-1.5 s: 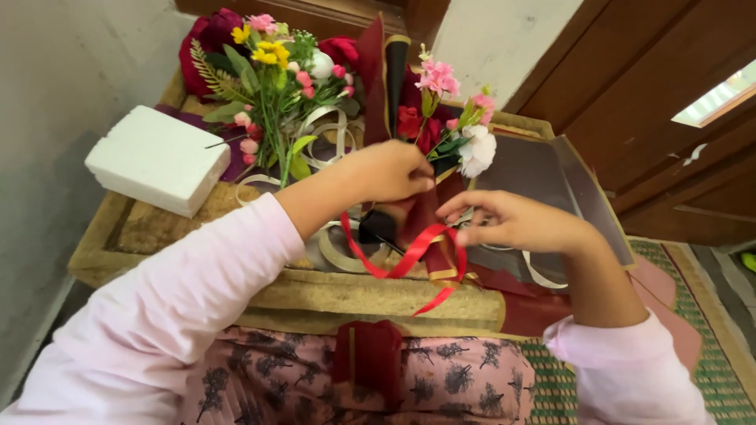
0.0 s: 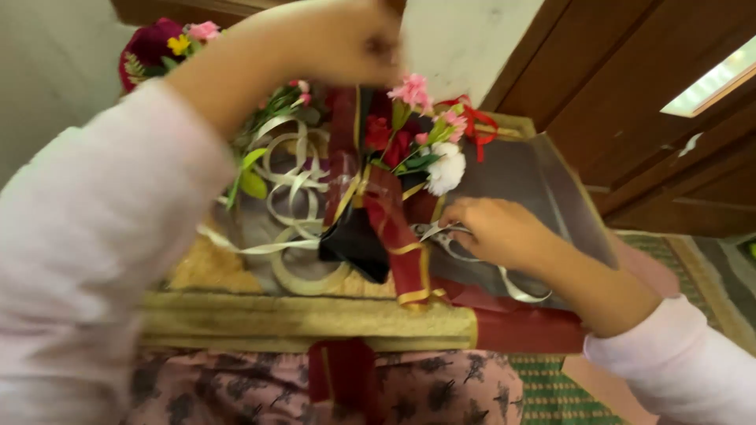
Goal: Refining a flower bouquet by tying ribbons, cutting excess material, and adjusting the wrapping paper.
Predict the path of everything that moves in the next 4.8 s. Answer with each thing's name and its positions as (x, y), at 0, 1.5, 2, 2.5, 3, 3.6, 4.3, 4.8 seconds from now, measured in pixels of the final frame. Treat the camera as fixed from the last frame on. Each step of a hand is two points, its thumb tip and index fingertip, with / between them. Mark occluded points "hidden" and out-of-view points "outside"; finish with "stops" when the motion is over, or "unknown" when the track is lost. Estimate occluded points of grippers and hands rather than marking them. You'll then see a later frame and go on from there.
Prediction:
bouquet wrapped in maroon and black paper: (380, 189) (380, 189) (375, 202) (374, 202) (360, 202) (364, 193) (371, 197) (386, 205)
cream ribbon length: (266, 248) (335, 163) (398, 169) (383, 168) (342, 166) (338, 134) (358, 141) (394, 165)
long curled cream ribbon: (293, 175) (291, 186) (291, 186) (291, 186) (291, 186) (283, 173) (296, 167) (308, 186)
short cream ribbon piece: (514, 287) (530, 253) (493, 255) (450, 253) (414, 246) (439, 252) (448, 242) (457, 235)
left hand: (389, 80)/(373, 70) (320, 154)/(314, 138) (384, 164)/(378, 155) (362, 143)/(375, 101) (320, 158)/(323, 149) (246, 134)/(228, 142) (223, 96)/(219, 94) (403, 164)/(404, 161)
right hand: (462, 236)/(450, 227) (485, 193)/(480, 189) (396, 160)/(402, 153) (380, 161)/(379, 158) (350, 167)/(342, 162) (361, 150)/(359, 151) (386, 150)/(376, 145) (417, 146)/(413, 140)

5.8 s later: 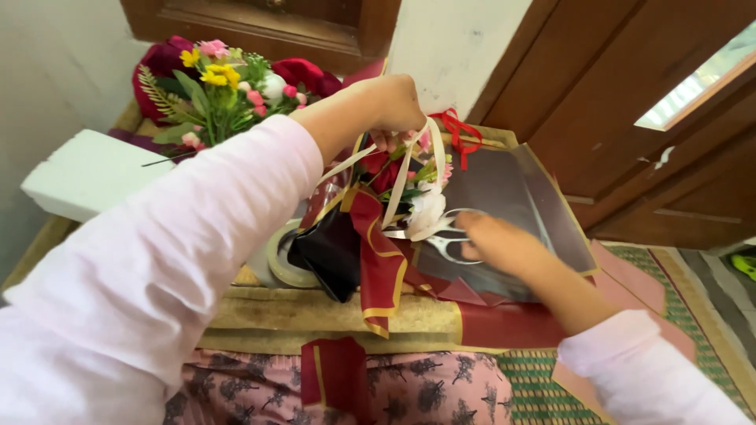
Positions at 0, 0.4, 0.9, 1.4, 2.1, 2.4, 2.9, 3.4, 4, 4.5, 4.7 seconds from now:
cream ribbon length: (408, 148) (364, 136) (373, 142) (375, 124) (392, 103) (383, 110) (370, 111) (363, 129) (363, 129) (325, 138) (312, 137)
short cream ribbon piece: (435, 159) (447, 211) (420, 235) stops
white-handled scissors: (432, 235) (542, 214) (597, 191) (476, 163) (467, 166) (454, 139) (449, 136) (448, 141) (467, 124) (498, 91) (515, 116)
left hand: (401, 127)/(403, 141) (397, 109)/(422, 115) (408, 119)/(404, 106) (406, 98)/(423, 102) (398, 81)/(414, 85) (401, 80)/(415, 83) (398, 78)/(413, 81) (403, 82)/(415, 79) (349, 5)/(348, 4) (413, 85)/(405, 104) (393, 81)/(381, 102)
right hand: (471, 250)/(470, 237) (556, 237)/(565, 237) (587, 224)/(638, 222) (499, 189)/(495, 208) (474, 176)/(483, 205) (460, 152)/(474, 181) (453, 154)/(471, 177) (454, 151)/(467, 184) (470, 141)/(478, 166) (504, 95)/(497, 139) (525, 147)/(513, 149)

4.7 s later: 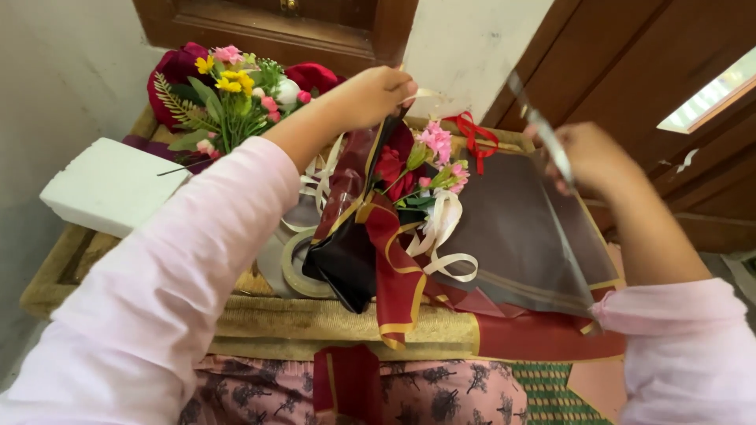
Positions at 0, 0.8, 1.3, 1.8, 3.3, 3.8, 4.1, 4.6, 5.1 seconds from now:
bouquet wrapped in maroon and black paper: (376, 201) (376, 201) (376, 201) (394, 217) (361, 205) (395, 203) (393, 212) stops
cream ribbon length: (337, 151) (390, 124) (387, 135) (311, 165) (287, 129) (341, 123) (430, 138) (433, 156) (421, 150)
short cream ribbon piece: (439, 246) (439, 246) (460, 204) (431, 202) (390, 205) (416, 193) (431, 229) (424, 217) (479, 180)
white-handled scissors: (537, 122) (505, 210) stops
left hand: (412, 87)/(400, 108) (421, 70)/(414, 73) (447, 74)/(444, 78) (436, 112)/(439, 113) (352, 190)/(358, 198) (415, 173)/(417, 175) (449, 183)/(443, 183) (403, 176)/(413, 185) (403, 170)/(413, 181)
right hand: (547, 153)/(534, 155) (458, 216)/(468, 243) (492, 152)/(477, 158) (436, 123)/(432, 133) (375, 119)/(375, 150) (387, 124)/(407, 152) (431, 141)/(438, 159) (470, 232)/(465, 226) (517, 164)/(512, 161)

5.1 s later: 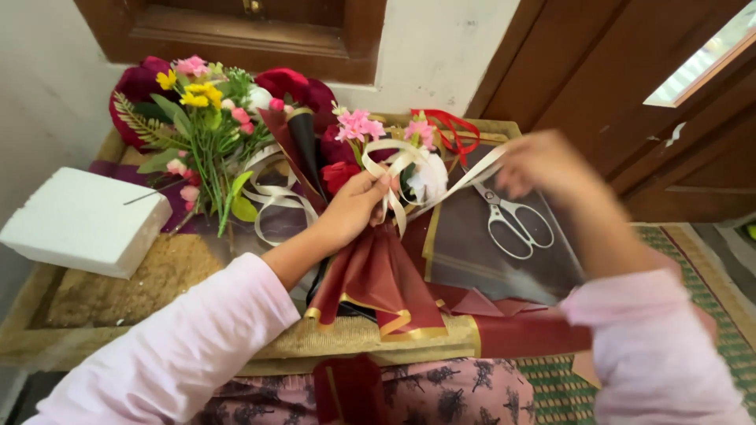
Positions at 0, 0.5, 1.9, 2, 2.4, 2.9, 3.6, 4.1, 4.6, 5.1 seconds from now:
cream ribbon length: (392, 165) (388, 163) (360, 121) (354, 121) (374, 92) (424, 137) (422, 108) (442, 117) (422, 153) (430, 177)
short cream ribbon piece: (467, 179) (512, 124) hidden hidden hidden hidden (491, 154) stops
left hand: (385, 175)/(396, 186) (389, 181)/(398, 193) (384, 62)/(389, 60) (384, 44)/(389, 41) outside (508, 72)/(510, 60) (497, 36)/(494, 21) (436, 126)/(448, 132) (414, 169)/(434, 174) (468, 165)/(474, 164)
right hand: (505, 160)/(499, 157) (597, 100)/(570, 92) (447, 106)/(430, 106) (462, 85)/(443, 93) (498, 87)/(484, 87) (470, 119)/(459, 121) (471, 57)/(463, 64) (494, 61)/(494, 68) (487, 78)/(456, 83) (490, 67)/(472, 72)

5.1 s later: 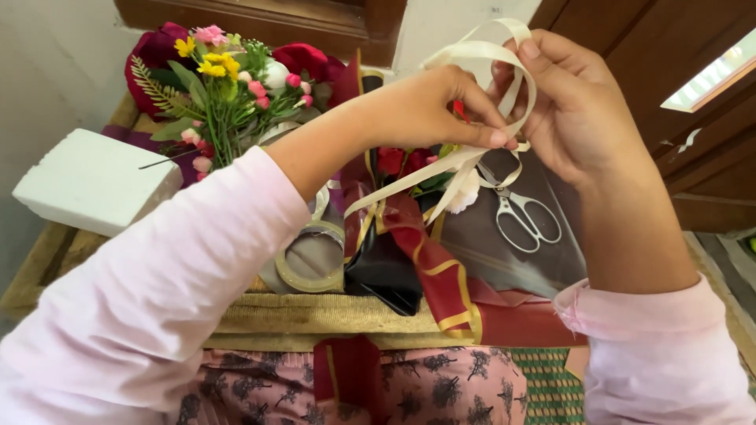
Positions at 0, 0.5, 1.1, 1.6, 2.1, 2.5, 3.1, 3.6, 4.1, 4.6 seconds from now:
bouquet wrapped in maroon and black paper: (393, 205) (393, 205) (393, 205) (395, 204) (384, 207) (380, 216) (381, 214) (391, 222) (387, 221) (381, 222)
cream ribbon length: (461, 156) (453, 146) (420, 202) (401, 215) (387, 221) (386, 231) (386, 235) (401, 238) (396, 237) (382, 233)
left hand: (501, 145)/(505, 145) (478, 129)/(471, 127) (390, 176)/(401, 162) (316, 214)/(340, 215) (287, 211)/(310, 227) (269, 216)/(301, 229) (320, 178)/(336, 177) (382, 232)/(373, 227) (366, 233)/(356, 231) (335, 230)/(333, 228)
right hand: (531, 49)/(512, 53) (494, 116)/(496, 78) (507, 192)/(510, 183) (482, 220)/(469, 208) (475, 231)/(462, 229) (474, 242)/(466, 243) (489, 250)/(470, 228) (427, 253)/(425, 256) (435, 248)/(432, 256) (420, 250)/(417, 245)

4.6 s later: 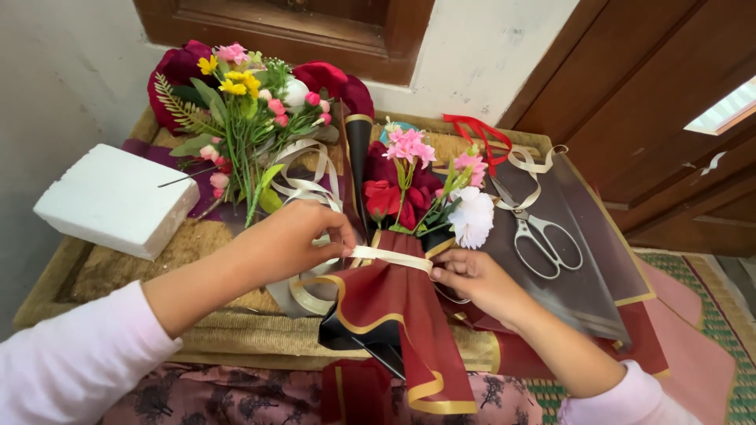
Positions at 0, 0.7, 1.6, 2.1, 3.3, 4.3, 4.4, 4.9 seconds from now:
bouquet wrapped in maroon and black paper: (393, 248) (392, 251) (450, 143) (428, 74) (403, 55) (401, 49) (401, 50) (393, 48)
cream ribbon length: (393, 257) (390, 259) (389, 142) (426, 84) (405, 63) (410, 51) (411, 50) (400, 48)
left hand: (345, 255)/(343, 252) (339, 282)/(334, 257) (388, 165)/(381, 175) (411, 48)/(404, 49) (385, 70)/(395, 45) (396, 50)/(395, 42) (392, 57)/(403, 39) (374, 56)/(389, 31)
right hand: (433, 275)/(429, 269) (441, 292)/(433, 281) (492, 206)/(481, 206) (467, 82)/(452, 84) (419, 78)/(427, 65) (426, 66)/(428, 58) (424, 64)/(428, 54) (439, 71)/(419, 27)

